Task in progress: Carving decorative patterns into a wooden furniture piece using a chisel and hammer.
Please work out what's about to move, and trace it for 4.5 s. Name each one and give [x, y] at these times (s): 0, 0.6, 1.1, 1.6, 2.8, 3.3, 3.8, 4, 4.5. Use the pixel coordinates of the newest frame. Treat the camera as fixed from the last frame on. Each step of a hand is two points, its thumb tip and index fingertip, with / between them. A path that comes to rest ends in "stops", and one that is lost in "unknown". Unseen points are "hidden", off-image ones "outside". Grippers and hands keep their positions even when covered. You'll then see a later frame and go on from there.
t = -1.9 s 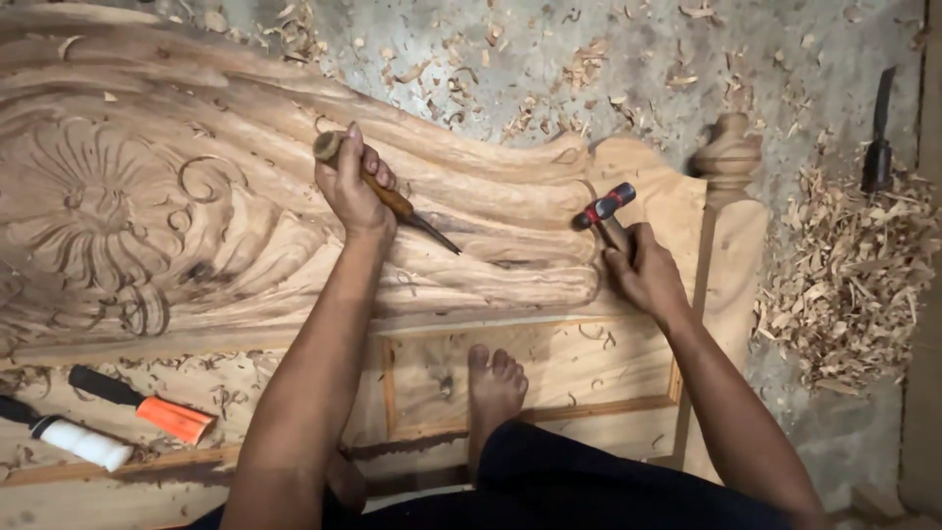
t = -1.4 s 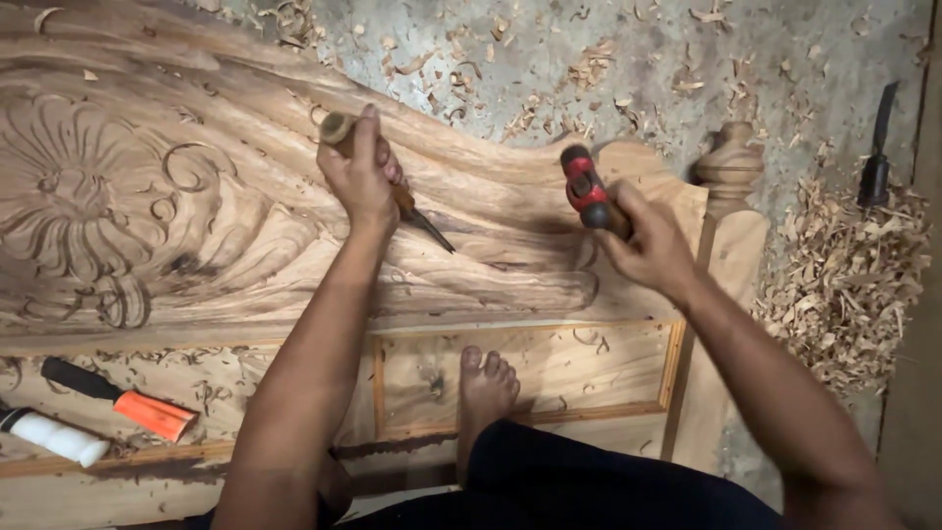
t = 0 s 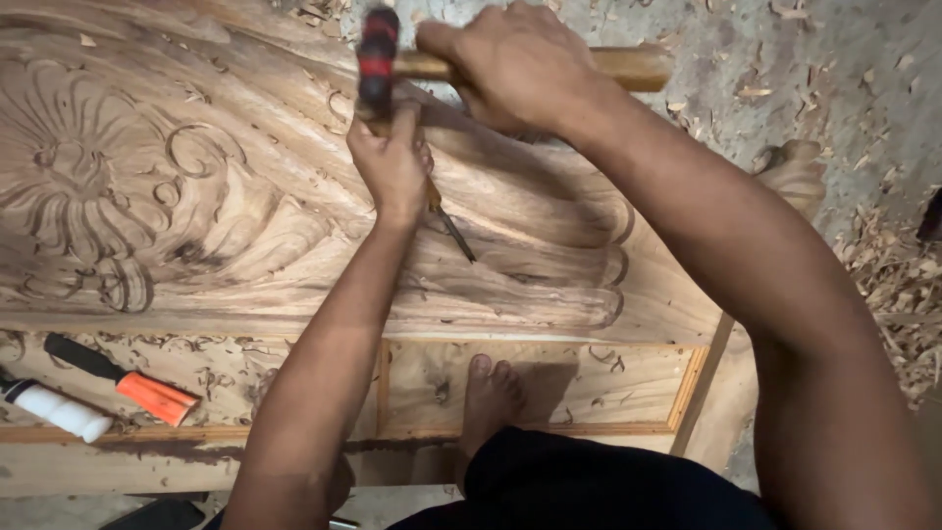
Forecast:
wooden-handled chisel: [427, 191] [438, 187] [440, 187] [444, 184] [462, 194] [465, 200] [473, 200] [479, 213] [489, 211]
red and black hammer with wooden handle: [478, 68] [491, 70] [476, 85] [499, 20] [531, 53] [529, 117] [571, 70] [573, 149] [615, 104]
left hand: [414, 101]/[404, 101] [436, 101]/[431, 105] [441, 101]/[439, 111] [452, 105]/[455, 113] [487, 126]/[478, 132] [495, 135]/[487, 142] [511, 151]/[502, 160] [521, 160]/[512, 161] [531, 173]/[523, 170]
right hand: [456, 78]/[432, 55] [479, 75]/[440, 44] [477, 74]/[460, 58] [494, 67]/[465, 33] [534, 86]/[518, 52] [545, 109]/[518, 85] [567, 118]/[551, 86] [570, 145]/[559, 118] [584, 148]/[574, 125]

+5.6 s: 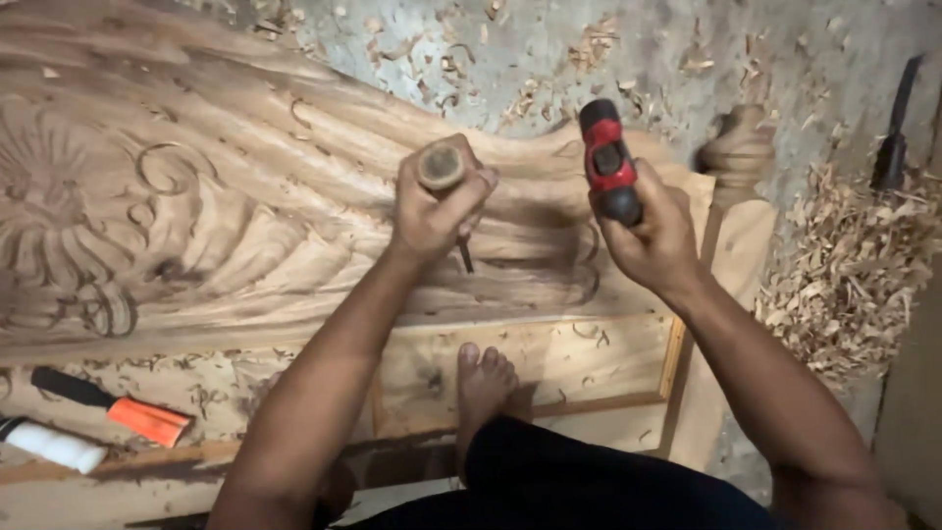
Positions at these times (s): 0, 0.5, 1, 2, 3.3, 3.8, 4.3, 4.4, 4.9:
wooden-handled chisel: [453, 211] [469, 224] [478, 230] [354, 140] [383, 123] [397, 123] [403, 124] [407, 130] [408, 130]
red and black hammer with wooden handle: [621, 199] [602, 213] [573, 228] [586, 204] hidden outside outside outside outside
left hand: [492, 191]/[481, 205] [500, 219]/[487, 230] [517, 241]/[515, 229] [312, 47]/[315, 75] [364, 26]/[364, 43] [384, 23]/[388, 38] [403, 32]/[403, 49] [408, 34]/[407, 49] [414, 43]/[411, 55]
right hand: [596, 209]/[600, 189] [587, 223]/[599, 215] [571, 235]/[564, 210] [570, 221]/[580, 206] unknown

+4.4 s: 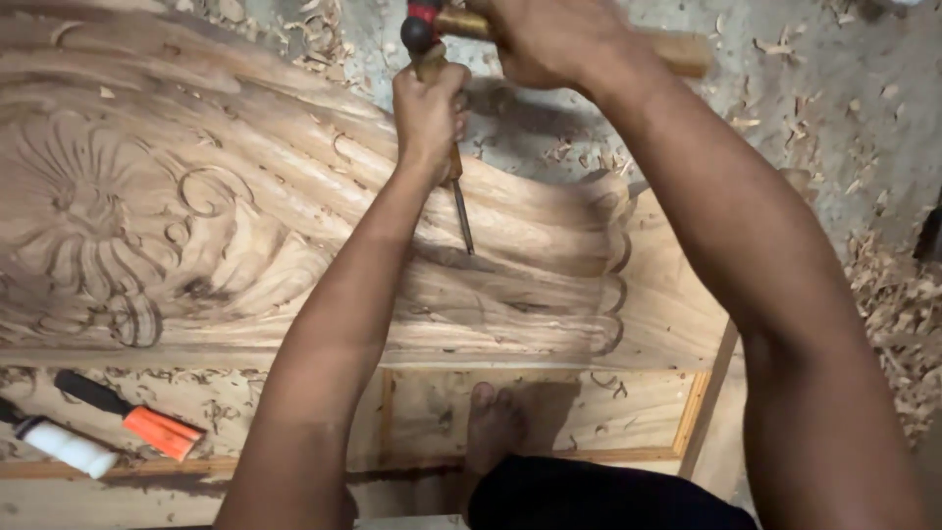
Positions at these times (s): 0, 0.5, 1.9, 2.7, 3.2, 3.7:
wooden-handled chisel: [450, 155] [451, 155] [462, 177] [476, 184] [482, 209] [503, 193]
red and black hammer with wooden handle: [523, 34] [512, 9] [544, 65] [570, 79] [576, 143] [584, 200]
left hand: [460, 67]/[458, 81] [465, 75]/[461, 86] [490, 108]/[480, 117] [515, 131]/[509, 135] [526, 157]/[525, 144] [549, 197]/[544, 183]
right hand: [487, 41]/[487, 26] [503, 30]/[507, 28] [538, 66]/[511, 35] [561, 114]/[551, 77] [581, 144]/[567, 122] [587, 208]/[587, 181]

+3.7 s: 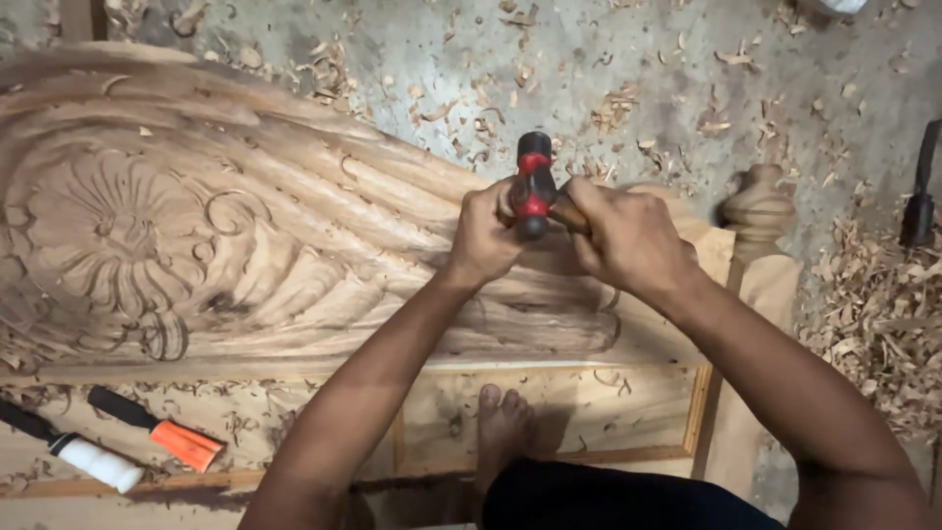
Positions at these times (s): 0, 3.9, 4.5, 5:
wooden-handled chisel: [502, 215] [452, 124] [483, 131] [498, 146]
red and black hammer with wooden handle: [580, 218] [578, 39] [599, 39] [629, 64]
left hand: [546, 217]/[541, 203] [466, 37]/[462, 53] [514, 55]/[505, 75] [544, 86]/[532, 96]
right hand: [583, 225]/[582, 200] outside [573, 5]/[570, 11] [624, 70]/[616, 36]

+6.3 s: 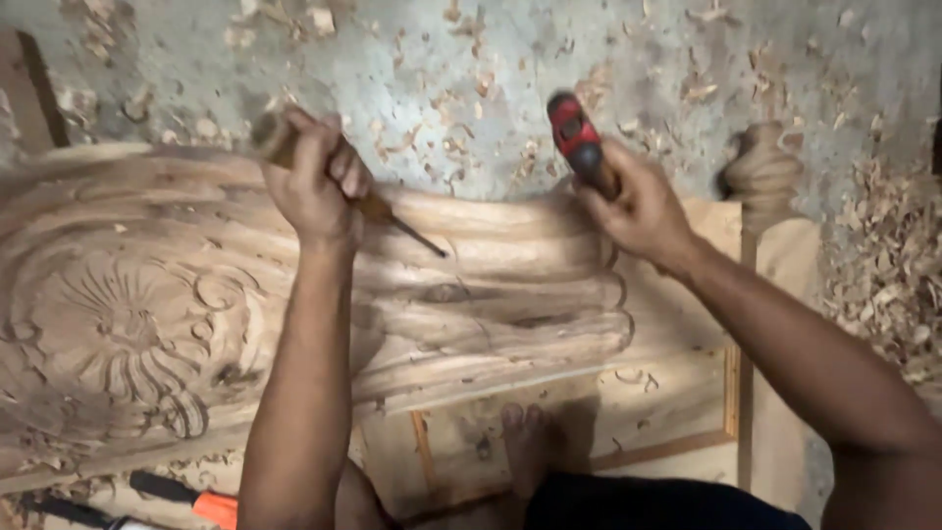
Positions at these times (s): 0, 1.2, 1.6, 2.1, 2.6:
wooden-handled chisel: [362, 200] [459, 203] [466, 201] [370, 163] [341, 116]
red and black hammer with wooden handle: [595, 169] [562, 188] [563, 181] [582, 159] [577, 150]
left hand: [338, 132]/[329, 142] [502, 176]/[495, 180] [511, 175]/[509, 175] [357, 78]/[348, 103] [296, 14]/[303, 36]
right hand: [577, 190]/[579, 168] [579, 189]/[561, 180] [574, 192]/[561, 173] [576, 183]/[584, 161] [562, 171]/[571, 150]

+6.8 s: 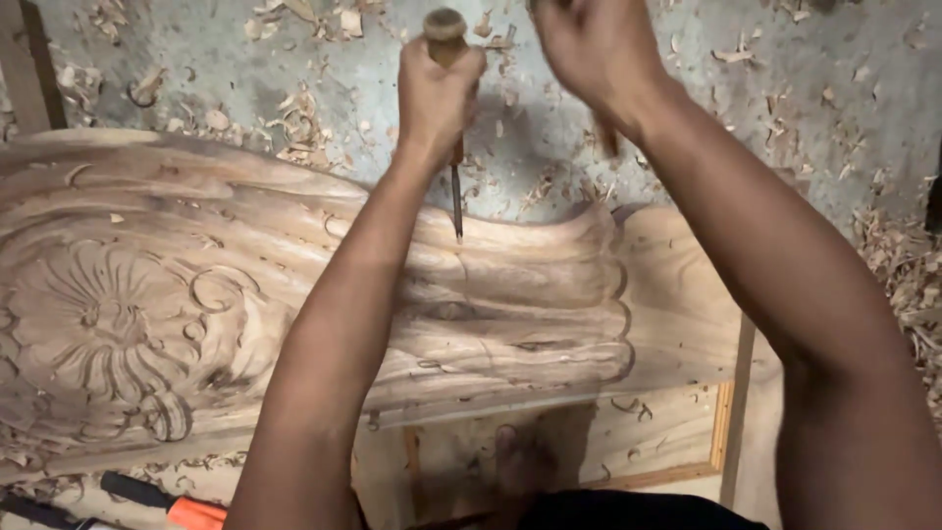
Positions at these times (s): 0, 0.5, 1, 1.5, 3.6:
wooden-handled chisel: [452, 130] [476, 167] [484, 167] [496, 161] hidden
red and black hammer with wooden handle: [571, 44] [586, 91] [597, 86] [599, 126] [625, 282]
left hand: [478, 57]/[471, 77] [518, 101]/[517, 92] [528, 114]/[524, 112] [546, 141]/[545, 129] unknown
right hand: [543, 38]/[540, 33] [578, 95]/[565, 60] [598, 94]/[587, 61] [597, 148]/[589, 125] [789, 340]/[782, 327]

